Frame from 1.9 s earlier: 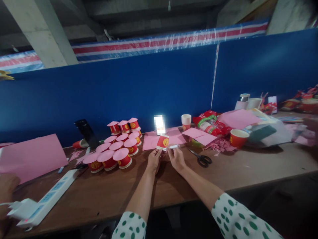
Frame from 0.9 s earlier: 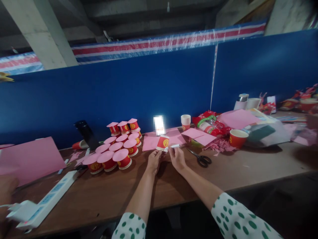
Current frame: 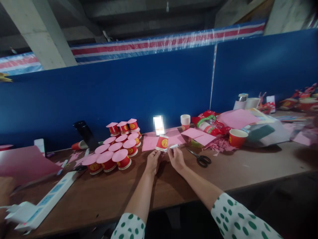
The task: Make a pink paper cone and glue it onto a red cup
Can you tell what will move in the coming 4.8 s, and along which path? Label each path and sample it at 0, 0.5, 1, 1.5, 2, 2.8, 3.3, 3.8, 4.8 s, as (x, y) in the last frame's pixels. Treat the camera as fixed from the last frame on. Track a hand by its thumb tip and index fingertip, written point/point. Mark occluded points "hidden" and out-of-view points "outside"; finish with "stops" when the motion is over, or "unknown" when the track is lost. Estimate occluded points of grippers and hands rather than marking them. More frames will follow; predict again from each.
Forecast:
right hand: (169, 148)/(167, 148) (169, 148)/(167, 148) (170, 147)/(168, 148) (170, 147)/(169, 148) (170, 147)/(168, 149) (170, 148)/(168, 148) (171, 147)/(169, 147) (170, 147)/(169, 148) (172, 147)/(171, 142)

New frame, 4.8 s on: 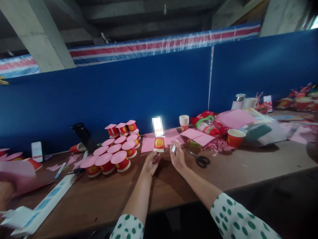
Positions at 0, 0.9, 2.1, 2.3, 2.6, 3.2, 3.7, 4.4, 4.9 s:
left hand: (157, 153)/(156, 151) (162, 152)/(163, 151) stops
right hand: (171, 148)/(170, 143) (166, 149)/(172, 141) (165, 151)/(171, 142) (165, 151)/(171, 142) (166, 150)/(173, 141) (168, 148)/(165, 149) stops

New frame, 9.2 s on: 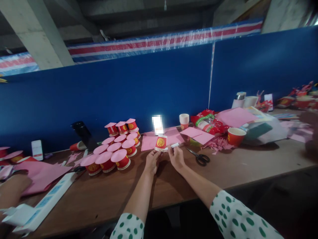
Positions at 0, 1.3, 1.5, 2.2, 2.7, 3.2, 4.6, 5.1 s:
red paper cup with gold emblem: (161, 143) (161, 144) (160, 143) (162, 142) (164, 141) (163, 139) (170, 144) (169, 144)
white marker pen: (174, 145) (175, 145) (177, 145) (171, 148) (174, 145) (175, 137) stops
right hand: (169, 146)/(168, 147) (170, 146)/(169, 148) (172, 144)/(170, 150) (164, 150)/(169, 141) (165, 148)/(172, 139) (172, 135)/(173, 134) stops

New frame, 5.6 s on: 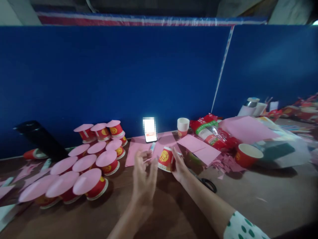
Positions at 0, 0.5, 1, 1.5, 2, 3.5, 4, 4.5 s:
red paper cup with gold emblem: (166, 159) (162, 160) (151, 157) (151, 154) (155, 156) (155, 156) (151, 158) (149, 159)
white marker pen: (178, 153) (171, 152) (165, 151) (166, 155) (168, 154) (170, 155) (169, 156) (171, 154)
left hand: (158, 162)/(147, 149) (167, 172)/(153, 154) (141, 160)/(152, 154) (142, 160)/(150, 154) (148, 163)/(147, 155) (146, 163)/(146, 156) (145, 162)/(146, 155) (141, 160)/(151, 156)
right hand: (173, 148)/(169, 150) (171, 148)/(164, 148) (169, 150)/(165, 148) (161, 158)/(162, 149) (163, 156)/(163, 148) (164, 156)/(165, 149) (162, 158)/(164, 149) (168, 152)/(166, 150)

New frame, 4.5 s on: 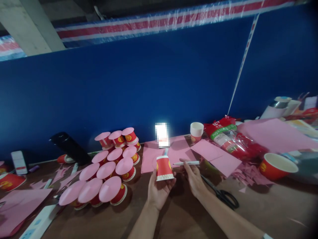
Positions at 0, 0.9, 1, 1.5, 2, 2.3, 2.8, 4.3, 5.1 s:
red paper cup with gold emblem: (164, 169) (166, 171) (166, 171) (168, 172) (168, 172) (166, 176) (163, 180) stops
white marker pen: (187, 163) (186, 164) (186, 164) (186, 167) (182, 170) (181, 170) (189, 175) (190, 192) (189, 192)
left hand: (157, 170)/(166, 164) (159, 171)/(167, 168) (159, 171)/(167, 168) (162, 171)/(167, 165) (162, 172)/(168, 167) (158, 177)/(165, 171) (155, 180)/(163, 176) (159, 182)/(166, 176) (155, 180)/(166, 176)
right hand: (184, 162)/(181, 158) (182, 163)/(180, 162) (182, 163)/(179, 162) (181, 167)/(178, 162) (177, 170)/(174, 166) (177, 171)/(175, 166) (184, 174)/(181, 170) (186, 192)/(184, 191) (185, 193)/(182, 192)

